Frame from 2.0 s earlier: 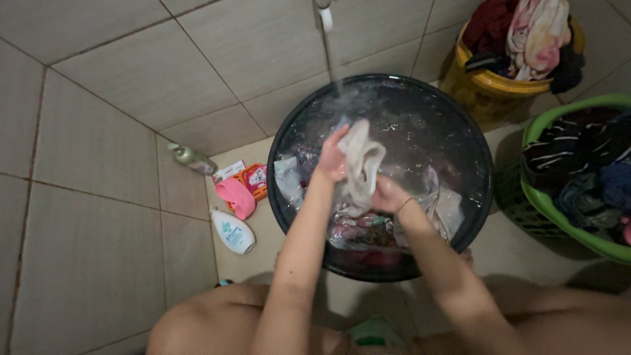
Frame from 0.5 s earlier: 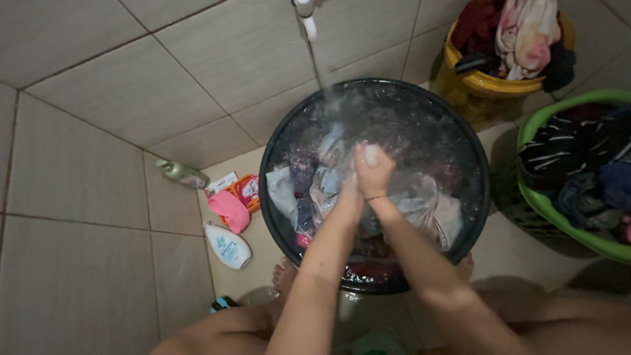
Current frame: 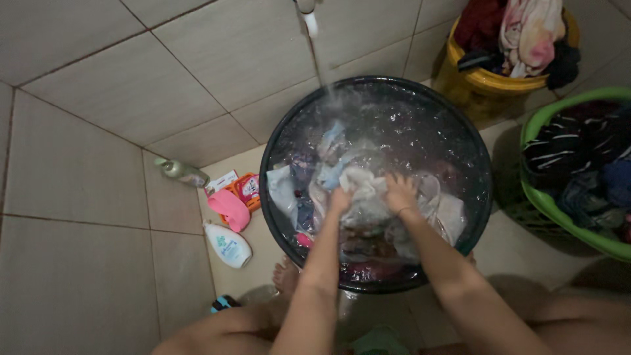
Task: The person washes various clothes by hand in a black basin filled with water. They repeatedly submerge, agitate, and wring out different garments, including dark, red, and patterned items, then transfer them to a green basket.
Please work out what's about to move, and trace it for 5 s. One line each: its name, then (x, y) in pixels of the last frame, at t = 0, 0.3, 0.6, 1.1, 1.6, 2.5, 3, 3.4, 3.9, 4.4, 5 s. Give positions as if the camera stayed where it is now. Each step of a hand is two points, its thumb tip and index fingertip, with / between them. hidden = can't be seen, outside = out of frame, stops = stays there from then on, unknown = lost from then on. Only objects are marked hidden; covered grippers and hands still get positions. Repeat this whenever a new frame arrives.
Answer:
small white garment: (365, 189) (365, 167) (373, 159) (369, 200) (380, 137) (376, 153) (570, 30) (540, 45) (529, 65) stops
red patterned cloth: hidden hidden hidden hidden hidden hidden hidden hidden hidden (434, 173) (385, 146)
left hand: (356, 183)/(352, 187) (339, 154)/(350, 146) (356, 155)/(370, 154) (356, 209)/(338, 193) (387, 175)/(381, 147) (371, 134)/(367, 127) (492, 64)/(494, 25) (499, 72)/(492, 61) (410, 152)/(409, 133) (353, 199)/(345, 183) (354, 189)/(348, 173)
right hand: (382, 193)/(385, 175) (385, 190)/(387, 180) (366, 160)/(365, 164) (385, 193)/(388, 193) (401, 110)/(393, 114) (371, 161)/(375, 157) (531, 43)/(622, 4) (510, 56)/(512, 48) (433, 134)/(445, 117) (380, 196)/(381, 187) (395, 165)/(395, 153)

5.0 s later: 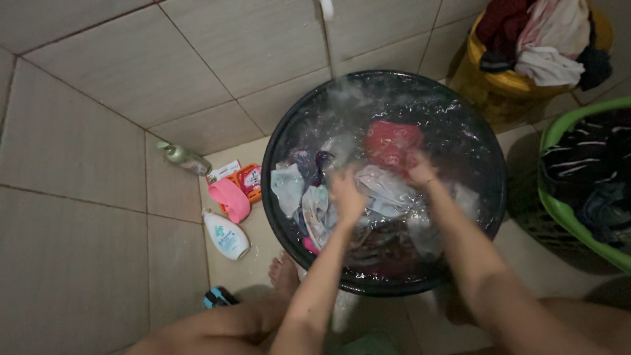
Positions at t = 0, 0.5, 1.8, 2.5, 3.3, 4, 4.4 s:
red patterned cloth: (392, 145) (388, 126) (381, 136) (378, 162) (357, 166) (384, 164) (417, 158)
left hand: (358, 187)/(352, 169) (394, 178)/(361, 144) (336, 132)/(339, 119) (347, 158)/(343, 159) (377, 170)/(379, 174) (382, 169)/(371, 134) (347, 133)/(348, 135)
right hand: (401, 165)/(402, 153) (393, 85)/(391, 78) (443, 83)/(435, 83) (428, 165)/(424, 156) (392, 173)/(391, 175) (395, 142)/(391, 130) (525, 106)/(529, 90)

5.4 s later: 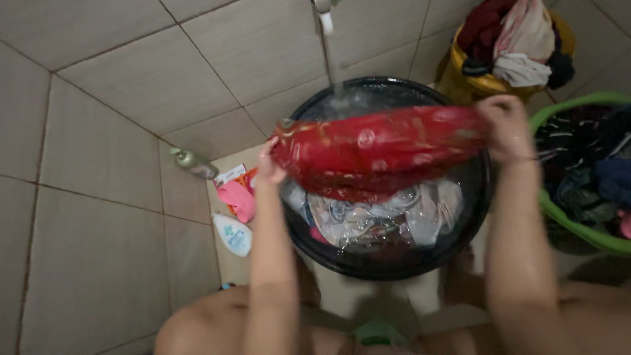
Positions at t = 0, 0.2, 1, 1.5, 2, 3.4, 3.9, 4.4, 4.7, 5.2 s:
red patterned cloth: (377, 150) (369, 163) (377, 170) (371, 147) (374, 170) (365, 162) (368, 165) (377, 153) (381, 126) (370, 130)
left hand: (276, 136)/(283, 136) (345, 169)/(343, 169) (355, 184)/(352, 176) (314, 146)/(327, 144) (328, 151)/(331, 149) (329, 144)/(336, 144) (372, 190)/(342, 156) (354, 200)/(337, 174) (386, 174)/(372, 135) (351, 111)/(363, 108)
right hand: (481, 106)/(489, 103) (409, 157)/(415, 148) (392, 184)/(401, 157) (439, 116)/(448, 99) (434, 136)/(431, 141) (412, 145)/(411, 149) (378, 177)/(392, 159) (383, 174)/(405, 158) (377, 89)/(388, 69) (410, 138)/(406, 138)

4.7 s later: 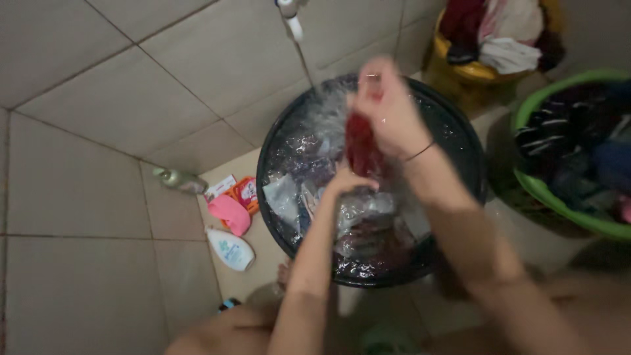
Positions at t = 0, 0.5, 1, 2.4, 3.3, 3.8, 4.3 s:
red patterned cloth: (363, 143) (353, 147) (353, 168) (382, 177) outside (614, 164) (614, 164)
green and orange patterned cloth: (407, 126) (407, 126) (407, 126) (407, 126) (407, 126) (407, 126) (380, 175)
left hand: (377, 185)/(359, 145) (334, 123)/(346, 119) (338, 169)/(355, 165) (370, 159)/(373, 153) (531, 172)/(543, 141) (359, 225)/(353, 209) (368, 186)/(360, 151)
right hand: (354, 105)/(364, 82) (398, 147)/(394, 146) (376, 139)/(364, 141) (391, 164)/(388, 171) outside (393, 152)/(393, 123) (371, 158)/(371, 156)

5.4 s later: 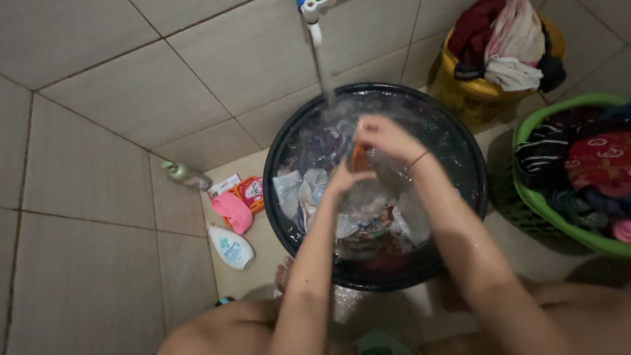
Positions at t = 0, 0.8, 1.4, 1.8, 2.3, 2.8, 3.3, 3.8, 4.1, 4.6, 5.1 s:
green and orange patterned cloth: (357, 156) (361, 157) (409, 141) outside (510, 44) stops
dark blue garment: (317, 150) (317, 150) (317, 150) (317, 150) (317, 150) (317, 150) (358, 202) (344, 132) (327, 131) (353, 169) (371, 131)
left hand: (373, 177)/(366, 156) (370, 133)/(380, 127) (407, 123)/(385, 108) (499, 34)/outside (383, 146)/(372, 125) (365, 211)/(359, 200) (361, 205)/(356, 198) (368, 82)/(358, 61) (340, 58)/(331, 45) (336, 188)/(321, 175) (351, 121)/(343, 124)
right hand: (359, 139)/(366, 141) (354, 166)/(355, 149) (396, 148)/(422, 132) outside (424, 115)/(442, 91) (336, 141)/(323, 121) (386, 190)/(390, 173) (361, 172)/(375, 146) (335, 170)/(336, 165) (381, 164)/(390, 156) (375, 147)/(376, 134)

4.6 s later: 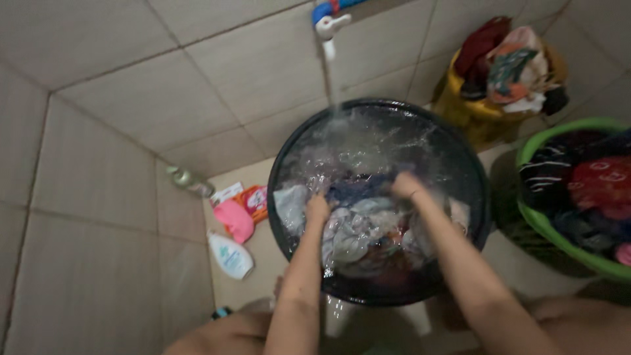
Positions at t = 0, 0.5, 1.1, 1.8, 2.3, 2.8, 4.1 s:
dark blue garment: (361, 187) (364, 167) (386, 186) (458, 145) (453, 136) (390, 194) (368, 167)
left hand: (338, 204)/(324, 191) (356, 141)/(349, 143) (357, 205)/(352, 200) (426, 95)/(434, 72) (431, 85)/(440, 65) (354, 199)/(353, 194) (340, 171)/(361, 166)
right hand: (383, 183)/(391, 175) (378, 166)/(380, 155) (387, 218)/(391, 210) (459, 97)/(468, 96) (467, 82)/(476, 79) (400, 216)/(402, 210) (389, 145)/(376, 144)

